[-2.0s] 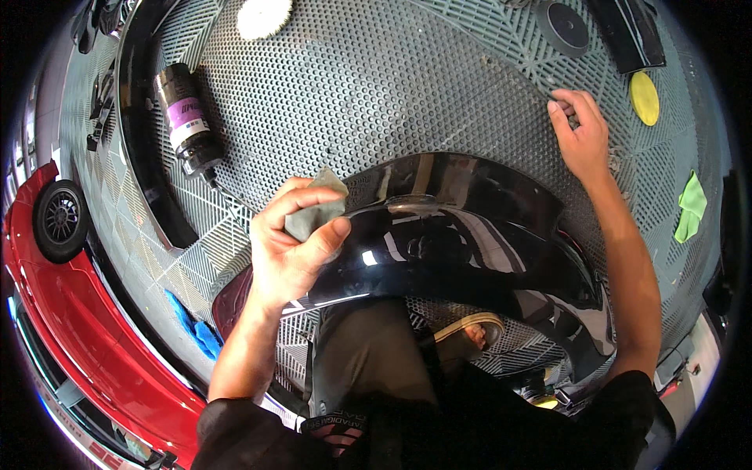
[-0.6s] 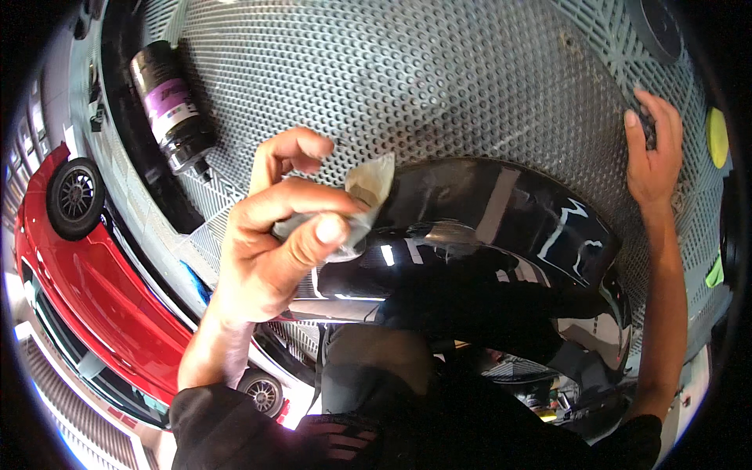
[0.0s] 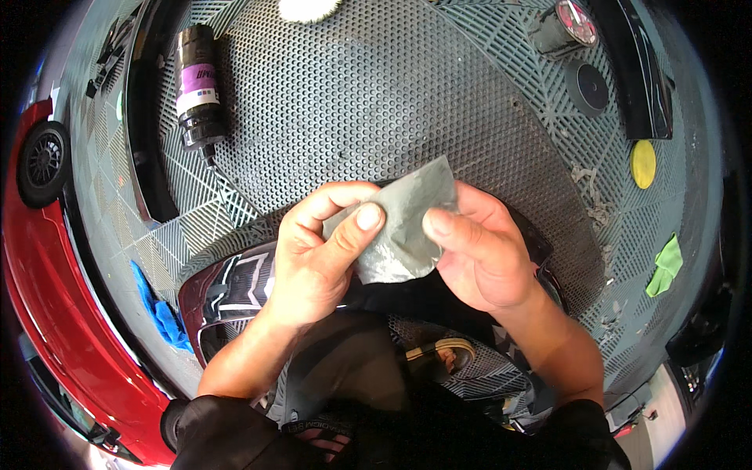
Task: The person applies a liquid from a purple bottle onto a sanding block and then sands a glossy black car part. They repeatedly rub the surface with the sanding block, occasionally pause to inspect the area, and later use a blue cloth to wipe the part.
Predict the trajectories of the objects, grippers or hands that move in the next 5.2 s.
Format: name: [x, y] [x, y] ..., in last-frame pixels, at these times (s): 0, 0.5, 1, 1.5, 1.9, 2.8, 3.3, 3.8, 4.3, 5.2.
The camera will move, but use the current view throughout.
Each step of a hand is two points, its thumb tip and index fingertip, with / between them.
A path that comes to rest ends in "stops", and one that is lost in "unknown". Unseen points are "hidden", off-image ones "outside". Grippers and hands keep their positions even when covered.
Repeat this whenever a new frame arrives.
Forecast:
grey sandpaper pad with yellow backing: [399, 221] [425, 204] [448, 189] [464, 197] [460, 235] [459, 233] [452, 239] [431, 249] [421, 251] [451, 243]
left hand: [369, 213]/[380, 195] [400, 210]/[377, 188] [405, 193]/[344, 159] [315, 103]/[290, 71] [315, 106]/[289, 71] [314, 107]/[285, 74] stops
right hand: [433, 225]/[394, 186] [456, 183]/[407, 163] [460, 167]/[418, 160] [452, 210]/[453, 193] [444, 264]/[438, 227] [445, 263]/[438, 226] [443, 272]/[435, 232] [437, 277]/[422, 234] [438, 279]/[415, 235] [454, 268]/[428, 234]

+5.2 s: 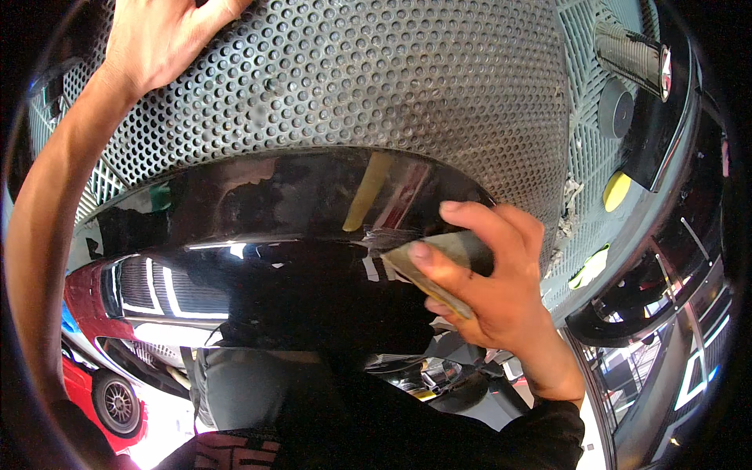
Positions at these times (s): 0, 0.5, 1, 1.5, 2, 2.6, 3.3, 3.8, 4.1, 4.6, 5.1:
grey sandpaper pad with yellow backing: [439, 267] [450, 261] [430, 261] [404, 259] [404, 281] [427, 284] [412, 288] [435, 285] [390, 281] [411, 288] [437, 286]
right hand: [432, 293]/[414, 255] [436, 295]/[425, 253] [430, 290]/[412, 252] [425, 284]/[403, 252] [430, 283]/[406, 258] [435, 287]/[416, 265] [431, 288]/[407, 266] [434, 291]/[415, 262] [416, 286]/[392, 259] [426, 290]/[402, 260] [439, 293]/[424, 266]

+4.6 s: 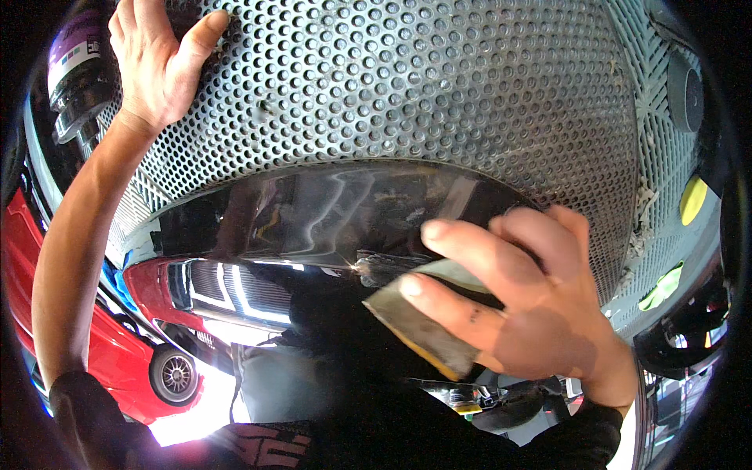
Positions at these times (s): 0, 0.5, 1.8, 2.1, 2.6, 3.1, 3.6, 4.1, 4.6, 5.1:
grey sandpaper pad with yellow backing: [430, 315] [462, 316] [450, 330] [462, 322] [458, 317] [418, 307] [383, 304] [403, 322] [393, 320] [434, 323]
right hand: [454, 316]/[418, 285] [468, 322]/[444, 293] [461, 326]/[430, 304] [465, 322]/[438, 292] [468, 321]/[437, 290] [452, 318]/[416, 286] [437, 314]/[401, 278] [438, 307]/[430, 279] [429, 307]/[417, 277] [454, 315]/[438, 284]

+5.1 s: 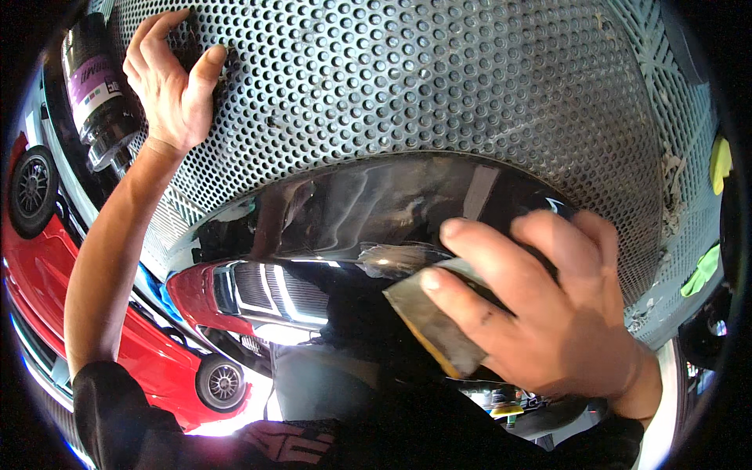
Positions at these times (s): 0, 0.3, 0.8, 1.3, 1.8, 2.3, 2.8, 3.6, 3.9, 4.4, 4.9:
grey sandpaper pad with yellow backing: [444, 315] [417, 303] [463, 304] [462, 309] [413, 310] [425, 303] [463, 312] [467, 308] [441, 303] [450, 321] [398, 317]
right hand: [467, 307]/[445, 274] [461, 304]/[431, 269] [484, 312]/[450, 276] [478, 317]/[441, 278] [455, 309]/[417, 277] [455, 312]/[418, 276] [473, 319]/[433, 282] [479, 317]/[440, 279] [467, 314]/[429, 276] [467, 320]/[444, 286] [440, 313]/[424, 279]

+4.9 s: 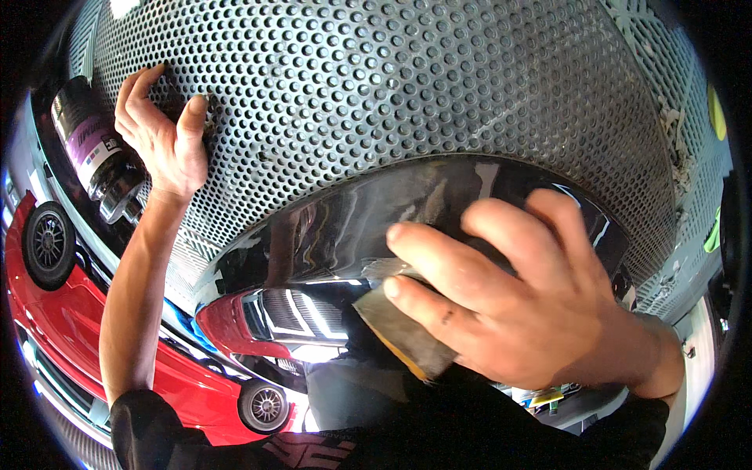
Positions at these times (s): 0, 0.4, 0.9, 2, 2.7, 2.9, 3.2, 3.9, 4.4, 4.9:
grey sandpaper pad with yellow backing: [408, 325] [406, 313] [442, 304] [420, 308] [426, 311] [460, 313] [439, 305] [440, 303] [572, 79] [550, 58]
right hand: [449, 316]/[428, 286] [455, 312]/[419, 282] [466, 317]/[430, 282] [467, 316]/[413, 289] [473, 318]/[425, 288] [485, 320]/[442, 290] [475, 319]/[422, 282] [478, 315]/[429, 280] [565, 166]/[542, 105] [562, 72]/[550, 34]

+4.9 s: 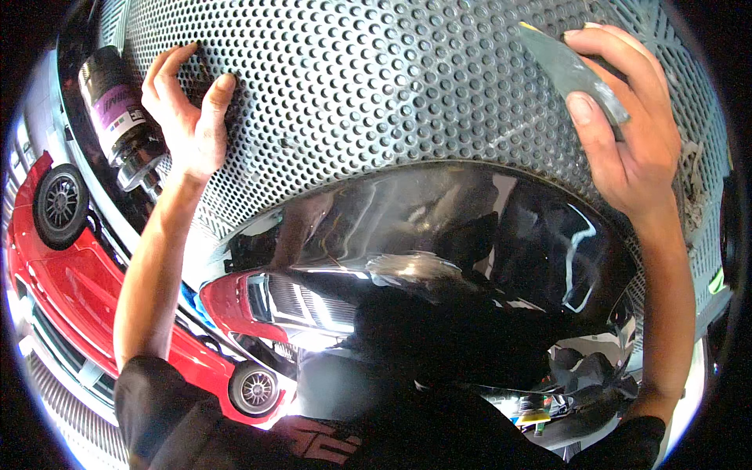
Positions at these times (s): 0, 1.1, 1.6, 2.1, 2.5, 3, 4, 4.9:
grey sandpaper pad with yellow backing: [576, 80] [591, 75] [587, 72] [586, 74] [586, 74] [582, 71] hidden [574, 77]
left hand: [226, 79]/[191, 47] [373, 369]/[377, 274] [411, 396]/[437, 305] [375, 351]/[352, 236] [410, 385]/[429, 287] [428, 394]/[442, 271] [430, 394]/[442, 283] [294, 267]/[262, 138]
right hand: [586, 94]/[578, 56] [603, 102]/[592, 60] [597, 96]/[588, 59] [594, 96]/[585, 57] stops

